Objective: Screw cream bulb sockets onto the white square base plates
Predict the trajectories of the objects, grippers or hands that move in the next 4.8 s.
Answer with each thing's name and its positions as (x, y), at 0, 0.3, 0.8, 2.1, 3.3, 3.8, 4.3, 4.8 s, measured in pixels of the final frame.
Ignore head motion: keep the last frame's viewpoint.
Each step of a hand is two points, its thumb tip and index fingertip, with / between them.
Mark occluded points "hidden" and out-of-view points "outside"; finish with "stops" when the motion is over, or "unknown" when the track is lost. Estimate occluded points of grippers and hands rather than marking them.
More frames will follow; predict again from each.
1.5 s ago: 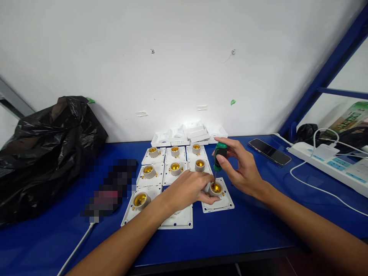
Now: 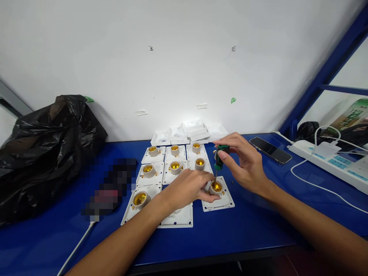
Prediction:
right hand: (219, 155)/(212, 143) (220, 151)/(214, 141) (223, 147)/(213, 137) (226, 150)/(220, 142) (222, 148)/(216, 145) (222, 142)/(216, 144) (213, 154)/(214, 141) (220, 150)/(221, 143)

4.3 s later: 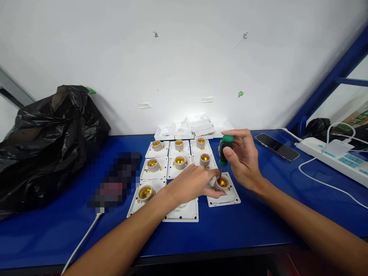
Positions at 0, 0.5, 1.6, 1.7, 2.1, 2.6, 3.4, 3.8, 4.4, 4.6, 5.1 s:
green and black screwdriver: (224, 155) (232, 156) (226, 154) (226, 153) (229, 155) (224, 155) (226, 155) (228, 156) (225, 156) stops
right hand: (222, 149)/(223, 136) (229, 144)/(230, 138) (229, 148)/(225, 133) (229, 148)/(226, 132) (224, 149)/(228, 137) (219, 154)/(224, 136) (223, 153)/(226, 138) (220, 154)/(226, 140) (223, 153)/(222, 138) (228, 147)/(219, 135) (230, 148)/(219, 136)

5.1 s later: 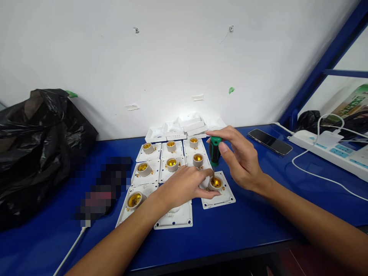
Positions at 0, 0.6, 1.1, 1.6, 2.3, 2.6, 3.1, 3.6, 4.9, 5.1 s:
right hand: (219, 148)/(207, 135) (216, 152)/(208, 137) (216, 155)/(207, 141) (215, 153)/(206, 141) (210, 155)/(214, 140) (218, 148)/(210, 138) (221, 146)/(207, 134) (223, 147)/(210, 133) (214, 152)/(216, 141) (215, 151)/(217, 140)

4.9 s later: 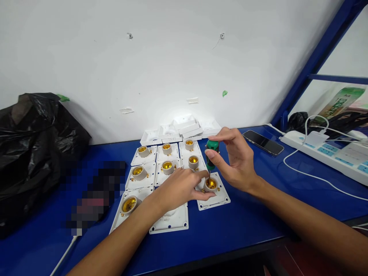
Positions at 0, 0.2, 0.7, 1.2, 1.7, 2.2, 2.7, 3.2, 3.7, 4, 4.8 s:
right hand: (207, 154)/(208, 143) (208, 153)/(209, 143) (207, 154)/(209, 145) (210, 151)/(205, 142) (212, 150)/(204, 141) (214, 151)/(204, 142) (218, 147)/(206, 141) (220, 148)/(204, 141) (213, 154)/(202, 144) (208, 153)/(203, 143) (211, 157)/(205, 145)

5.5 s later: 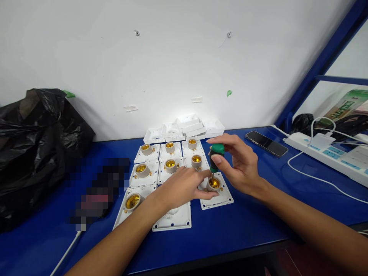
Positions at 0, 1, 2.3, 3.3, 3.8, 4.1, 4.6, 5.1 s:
right hand: (211, 159)/(208, 145) (211, 161)/(205, 146) (211, 165)/(204, 148) (207, 164)/(207, 145) (206, 165)/(202, 145) (210, 160)/(205, 143) (212, 152)/(210, 140) (219, 150)/(217, 144)

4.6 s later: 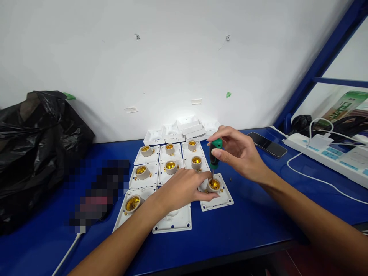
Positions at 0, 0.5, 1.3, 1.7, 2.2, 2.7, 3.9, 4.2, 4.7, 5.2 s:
green and black screwdriver: (215, 156) (217, 159) (218, 159) (216, 156) (225, 148) (220, 155) (230, 143) (225, 151) (227, 151) (230, 146)
left hand: (218, 196)/(207, 187) (219, 196)/(207, 188) (218, 197)/(207, 187) (217, 196)/(207, 186) (218, 197)/(207, 187) (218, 197)/(207, 188) (224, 193)/(211, 181) (221, 196)/(209, 184) (220, 195)/(210, 183) (224, 193)/(213, 182)
right hand: (212, 154)/(210, 142) (220, 151)/(217, 145) (216, 156)/(217, 145) (213, 152)/(212, 142) (220, 132)/(215, 128) (211, 143)/(206, 139) (237, 121)/(230, 119) (223, 133)/(219, 129) (228, 133)/(224, 128) (233, 126)/(230, 124)

